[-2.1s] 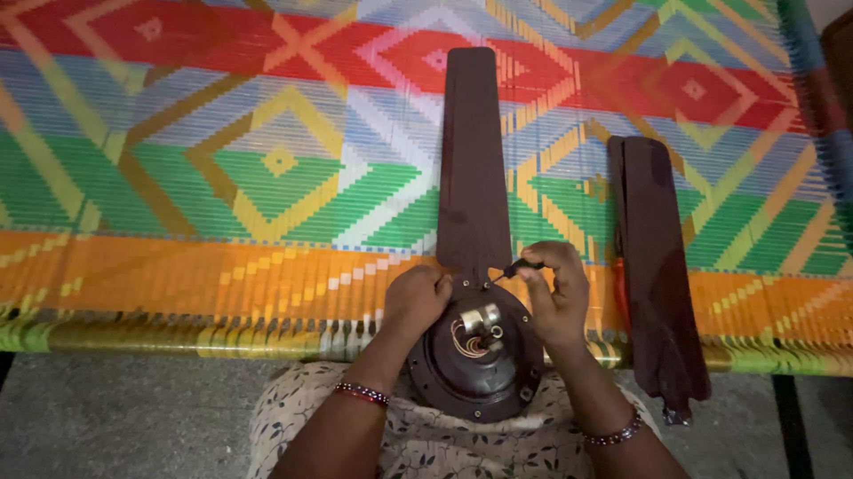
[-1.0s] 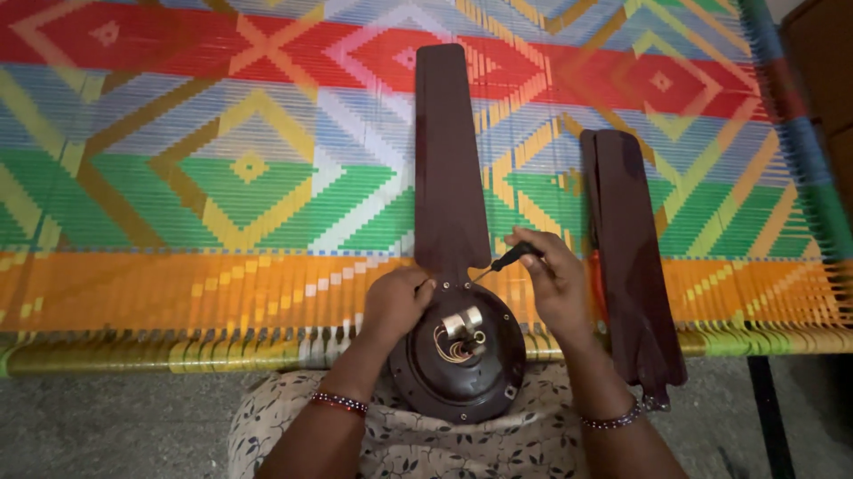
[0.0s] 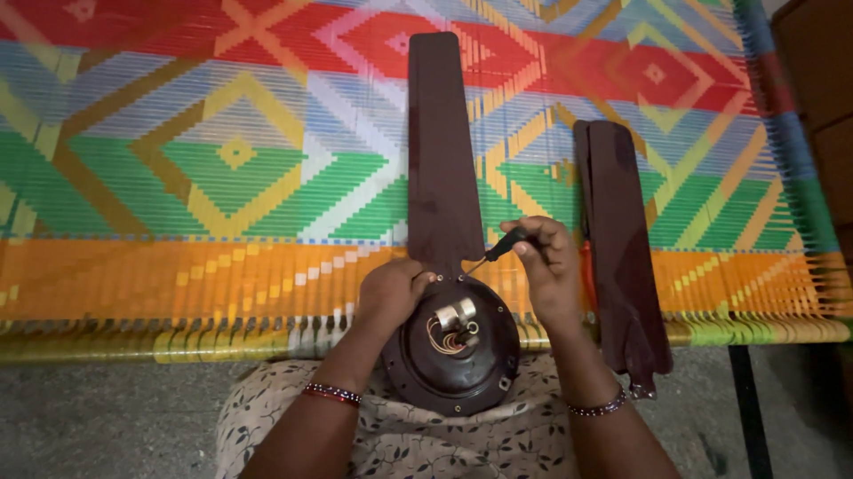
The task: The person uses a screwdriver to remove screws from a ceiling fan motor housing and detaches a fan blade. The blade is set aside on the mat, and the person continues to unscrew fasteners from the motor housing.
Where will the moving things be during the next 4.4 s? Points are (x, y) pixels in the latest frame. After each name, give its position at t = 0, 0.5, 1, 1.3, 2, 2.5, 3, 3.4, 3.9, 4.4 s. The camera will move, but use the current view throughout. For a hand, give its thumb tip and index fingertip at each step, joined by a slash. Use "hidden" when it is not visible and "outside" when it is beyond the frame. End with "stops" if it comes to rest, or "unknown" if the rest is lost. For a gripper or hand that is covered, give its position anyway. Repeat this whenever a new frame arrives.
black-handled screwdriver: (500, 247) (495, 247) (496, 243) (494, 248) (491, 264) hidden hidden hidden hidden hidden
left hand: (432, 276)/(423, 275) (426, 273)/(422, 273) (422, 268)/(421, 270) (432, 275)/(433, 257) (429, 276)/(443, 253) (413, 251)/(411, 239) (419, 251)/(421, 245) (415, 255)/(421, 248) (421, 255)/(425, 250) (422, 257)/(427, 249)
right hand: (518, 245)/(523, 223) (513, 244)/(519, 224) (515, 240)/(519, 219) (505, 244)/(510, 227) (470, 268)/(476, 268) (448, 278)/(459, 271) (458, 278)/(451, 272) (452, 278)/(461, 266) (464, 281)/(452, 276) (448, 278)/(456, 269)

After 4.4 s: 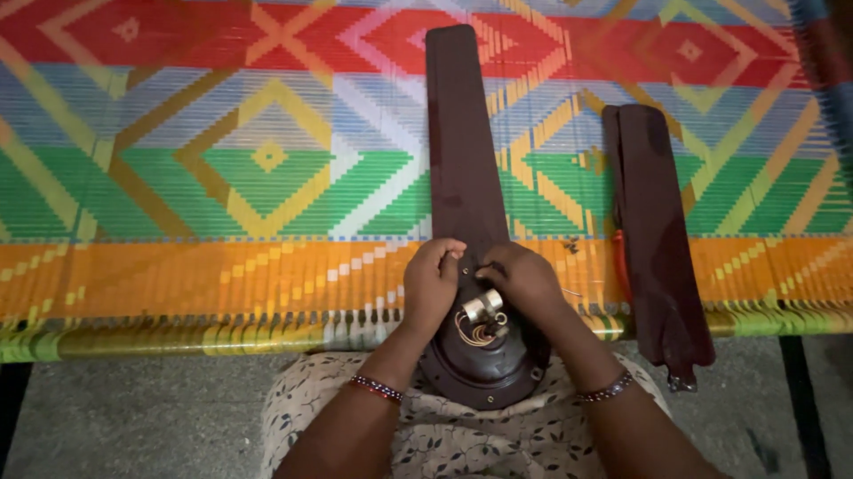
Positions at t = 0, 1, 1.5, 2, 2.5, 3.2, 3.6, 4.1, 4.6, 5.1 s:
black-handled screwdriver: hidden (515, 253) (504, 258) (567, 245) (622, 234) (598, 239) (615, 230) (560, 223) (512, 241) (504, 243)
left hand: (453, 253)/(457, 245) (483, 270)/(480, 254) (471, 261)/(466, 249) (467, 264)/(467, 242) (450, 250)/(454, 240) (453, 258)/(454, 251) (451, 259)/(455, 253) (451, 263)/(457, 258) stops
right hand: (479, 273)/(487, 265) (492, 259)/(491, 248) (482, 259)/(479, 251) (480, 262)/(480, 253) (603, 234)/(611, 228) (589, 241)/(592, 241) (609, 228)/(612, 217) (554, 229)/(562, 198) (508, 247)/(513, 208) (499, 248)/(500, 220)

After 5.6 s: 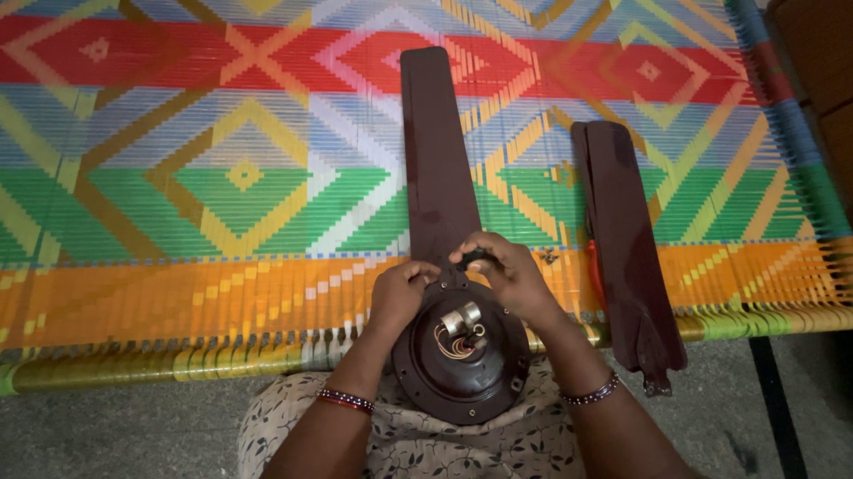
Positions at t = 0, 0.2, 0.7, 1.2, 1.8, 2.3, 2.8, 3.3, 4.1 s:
left hand: (425, 277)/(435, 273) (423, 278)/(436, 273) (428, 281)/(440, 274) (434, 283)/(447, 275) (417, 277)/(435, 263) (431, 292)/(454, 278) (449, 284)/(449, 278) (424, 277)/(436, 268) (424, 278)/(436, 271)
right hand: (468, 264)/(461, 252) (470, 267)/(455, 257) (468, 257)/(460, 241) (470, 257)/(454, 258) (484, 256)/(462, 246) (474, 276)/(450, 264) (464, 293)/(459, 271) (473, 260)/(481, 219) (468, 265)/(468, 231)

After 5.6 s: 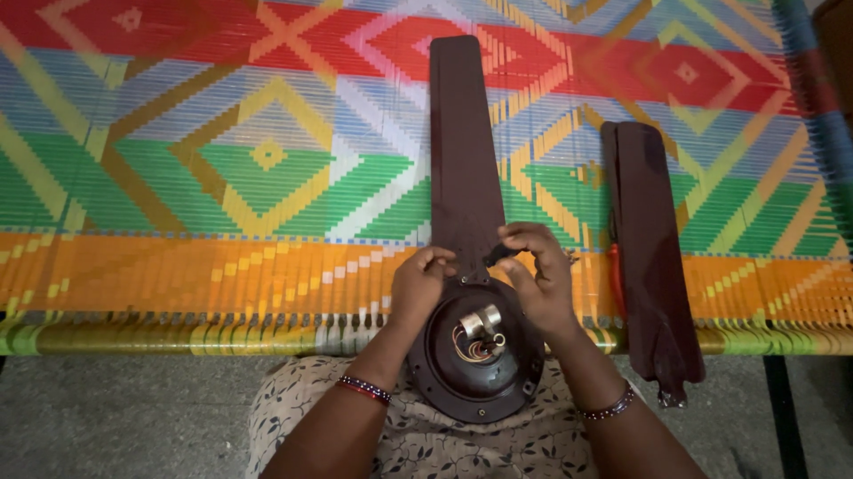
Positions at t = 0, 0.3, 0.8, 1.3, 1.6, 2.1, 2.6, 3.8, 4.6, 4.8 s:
black-handled screwdriver: (498, 253) (502, 255) (496, 258) (492, 263) (490, 263) (492, 260) (491, 262) (489, 268) (490, 265) (497, 272)
left hand: (440, 259)/(451, 257) (456, 269)/(470, 269) (469, 280)/(479, 274) (474, 286)/(479, 278) (473, 285)/(473, 277) (454, 270)/(472, 252) (462, 276)/(472, 273) (444, 277)/(464, 270) (452, 279)/(466, 272) (450, 280)/(466, 271)
right hand: (504, 263)/(508, 245) (508, 259)/(516, 240) (511, 257)/(508, 246) (504, 262)/(500, 257) (501, 269)/(496, 258) (507, 260)/(506, 252) (506, 264)/(502, 251) (494, 276)/(496, 256) (497, 273)/(499, 257) (502, 260)/(496, 246)

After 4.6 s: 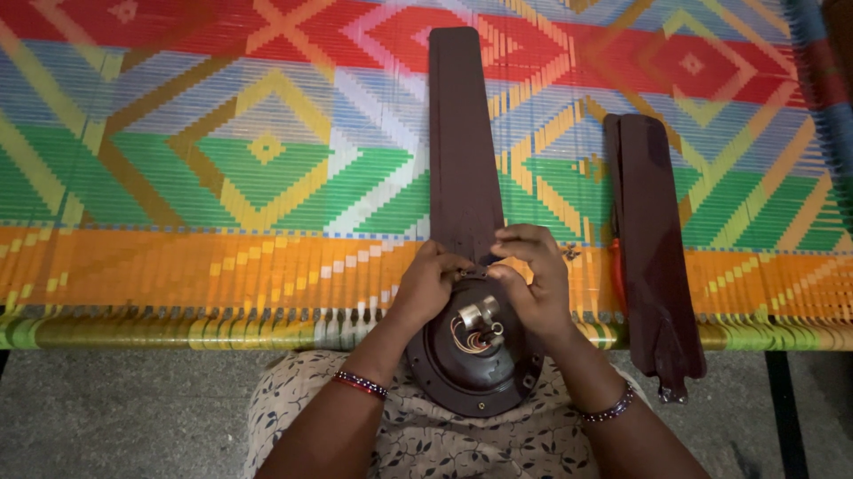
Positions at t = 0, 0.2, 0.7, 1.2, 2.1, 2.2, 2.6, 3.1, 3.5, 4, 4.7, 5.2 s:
black-handled screwdriver: (490, 259) (498, 266) (506, 243) stops
right hand: (497, 267)/(499, 251) (503, 254)/(496, 240) (507, 247)/(524, 207) (508, 251)/(517, 227) (505, 250)/(505, 231) (509, 249)/(505, 231) (512, 250)/(506, 234) (518, 248)/(516, 231) (517, 249)/(516, 226) (516, 247)/(516, 225) (520, 243)/(518, 226) (521, 244)/(522, 218)

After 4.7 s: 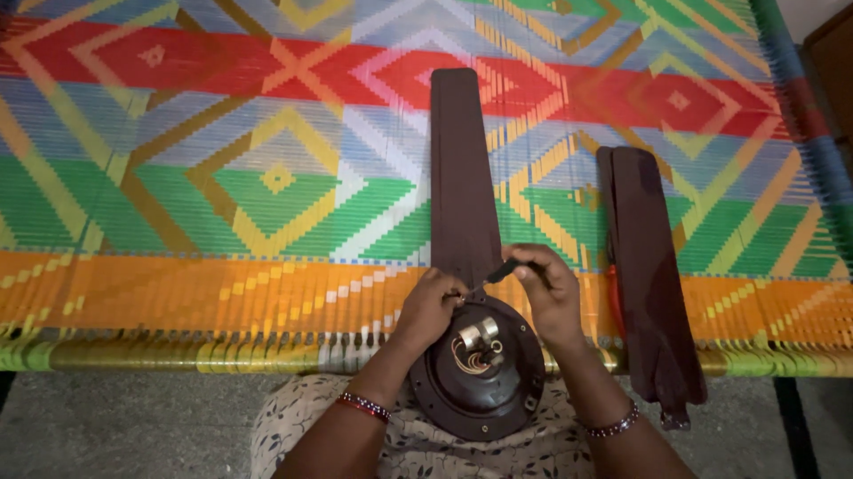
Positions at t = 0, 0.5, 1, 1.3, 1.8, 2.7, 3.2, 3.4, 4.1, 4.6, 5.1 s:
black-handled screwdriver: (498, 273) (502, 271) (531, 265) (545, 283) (536, 290) (520, 278) (523, 277) (523, 276) hidden hidden hidden
dark brown fan blade: (461, 181) (461, 181) (461, 181) (461, 181) (461, 181) (467, 183) (467, 178) (468, 178) (466, 176) (486, 169) (484, 169)
right hand: (517, 269)/(514, 252) (518, 270)/(518, 245) (555, 248)/(557, 231) (564, 246)/(557, 236) (540, 253)/(532, 244) (502, 265)/(507, 254) (504, 262)/(508, 251) (505, 262)/(510, 251) (484, 281)/(486, 270) (458, 300)/(464, 280) (489, 274)/(492, 265)

